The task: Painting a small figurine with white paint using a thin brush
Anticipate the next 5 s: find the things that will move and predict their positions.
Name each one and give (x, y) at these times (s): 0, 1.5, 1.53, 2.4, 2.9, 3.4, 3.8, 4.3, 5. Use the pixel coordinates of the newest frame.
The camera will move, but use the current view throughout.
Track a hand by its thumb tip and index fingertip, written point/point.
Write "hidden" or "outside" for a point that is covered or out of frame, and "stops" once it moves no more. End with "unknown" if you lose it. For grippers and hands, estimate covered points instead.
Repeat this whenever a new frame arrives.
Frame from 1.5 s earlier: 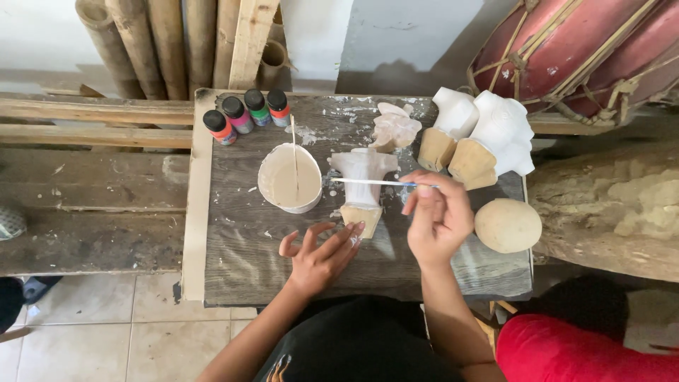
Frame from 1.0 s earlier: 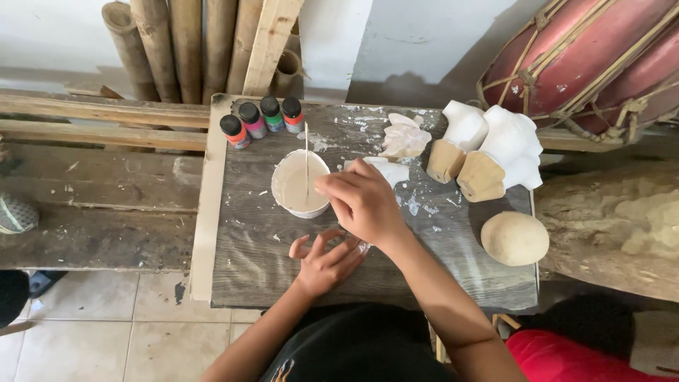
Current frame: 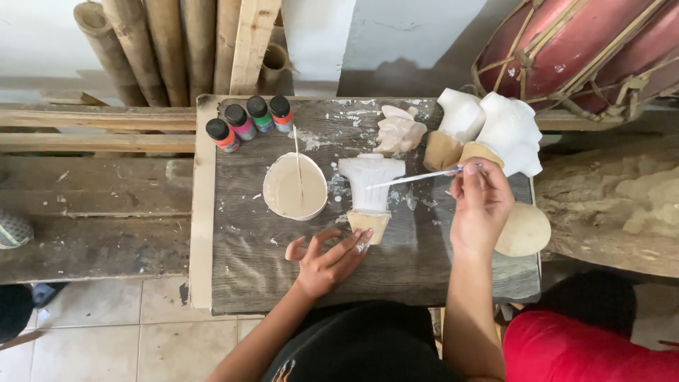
thin paintbrush with blue and white handle: (422, 176) (432, 168) (432, 169) (427, 195) (431, 171) (421, 192) (424, 175) (422, 196) (424, 183)
right hand: (469, 165)/(463, 166) (475, 166)/(468, 166) (475, 167)/(468, 168) (468, 193)/(461, 192) (475, 173)/(469, 172) (464, 188)/(456, 188) (467, 173)/(462, 175) (464, 190)/(458, 192) (466, 176)/(459, 180)

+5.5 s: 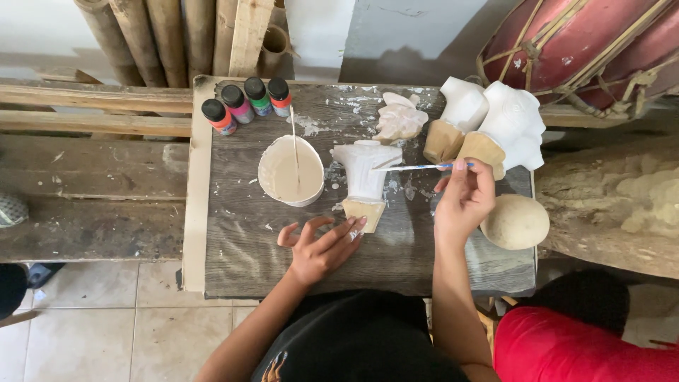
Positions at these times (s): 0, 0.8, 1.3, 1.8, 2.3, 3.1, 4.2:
thin paintbrush with blue and white handle: (423, 167) (426, 161) (425, 165) (423, 158) (421, 162) (417, 176) (407, 180)
right hand: (465, 161)/(457, 165) (470, 157)/(462, 159) (469, 160)/(460, 162) (466, 153)/(458, 155) (464, 155)/(455, 157) (460, 168)/(451, 170) (446, 171)/(438, 173)

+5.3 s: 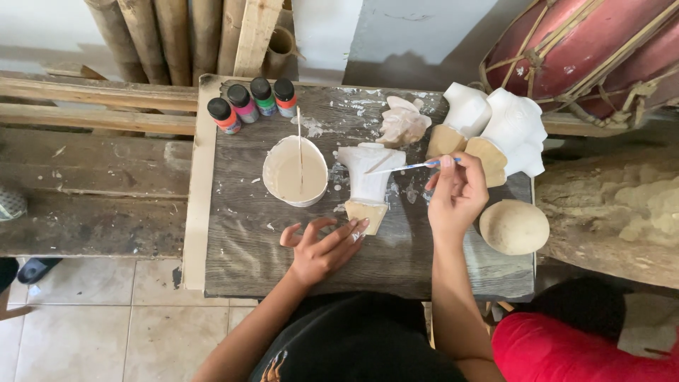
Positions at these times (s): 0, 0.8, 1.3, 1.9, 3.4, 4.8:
thin paintbrush with blue and white handle: (413, 167) (411, 170) (434, 190) (444, 200) (509, 215) (478, 212)
left hand: (356, 234)/(359, 229) (355, 237)/(359, 234) (354, 238)/(356, 233) (346, 232)/(346, 229) (339, 230)/(335, 217) (356, 236)/(357, 222)
right hand: (451, 159)/(443, 160) (444, 161)/(435, 164) (474, 192)/(467, 189) (493, 202)/(484, 203) (557, 213)/(546, 213) (524, 210)/(515, 211)

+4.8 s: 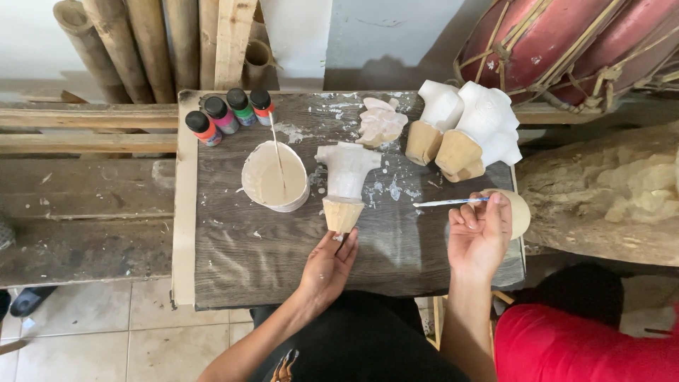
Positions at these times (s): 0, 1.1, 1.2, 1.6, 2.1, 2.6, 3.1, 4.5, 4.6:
thin paintbrush with blue and white handle: (455, 202) (428, 198) (426, 197) (421, 194) (305, 180) hidden hidden (326, 166) (327, 165)
left hand: (341, 236)/(341, 223) (292, 242)/(301, 218) (282, 237)/(285, 215) (213, 179)/(193, 165) (233, 178)/(210, 159) (250, 213)/(229, 167) (246, 211)/(232, 165) (242, 208)/(229, 159) (239, 207)/(228, 159)
right hand: (499, 195)/(490, 198) (474, 192)/(468, 197) (471, 192)/(469, 198) (468, 189)/(462, 194) (314, 178)/(307, 175) (271, 184)/(266, 185) (271, 187)/(258, 191) (372, 153)/(366, 150) (373, 150)/(368, 152)

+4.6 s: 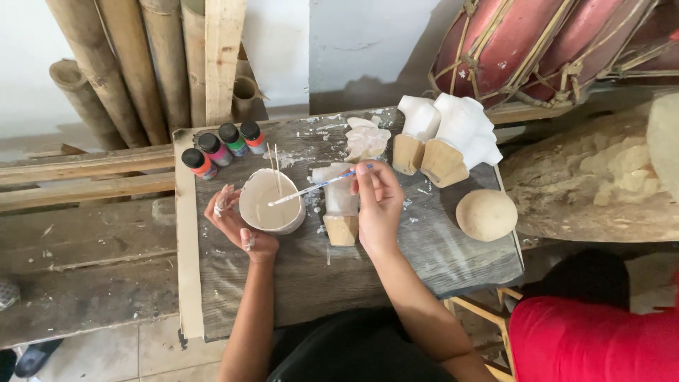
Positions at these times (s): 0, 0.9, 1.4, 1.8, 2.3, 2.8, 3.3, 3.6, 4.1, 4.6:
thin paintbrush with blue and white handle: (319, 186) (399, 189) (393, 187) (394, 185) (396, 189) (395, 194) (385, 178) (373, 178) (366, 172) (374, 179)
left hand: (241, 235)/(226, 191) (242, 234)/(222, 192) (244, 235)/(224, 191) (245, 235)/(225, 191) (245, 235)/(226, 191) (241, 237)/(225, 193) (240, 235)/(225, 191) (240, 233)/(226, 192) (242, 234)/(224, 195) (242, 267)/(213, 233)
right hand: (361, 167)/(356, 169) (438, 182)/(434, 187) (429, 181)/(423, 187) (435, 183)/(429, 184) (433, 188)/(426, 187) (431, 190)/(423, 189) (420, 176)/(412, 175) (398, 175)/(390, 177) (383, 166)/(376, 168) (395, 172)/(387, 175)

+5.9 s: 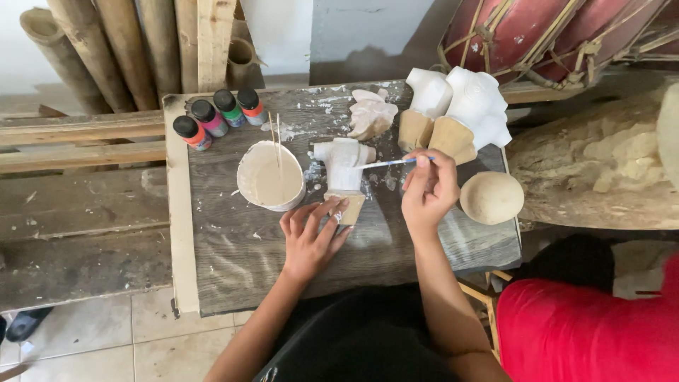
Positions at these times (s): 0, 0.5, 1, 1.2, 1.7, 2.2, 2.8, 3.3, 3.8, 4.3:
thin paintbrush with blue and white handle: (395, 162) (399, 178) (404, 171) (403, 174) (398, 145) (397, 158) (397, 163) (393, 129) (389, 168) (387, 140)
right hand: (426, 159)/(418, 155) (431, 174)/(422, 172) (439, 165)/(430, 164) (435, 166)/(427, 166) (430, 140)/(420, 141) (427, 152)/(418, 151) (424, 159)/(414, 158) (428, 115)/(418, 116) (419, 161)/(409, 163) (418, 123)/(409, 124)

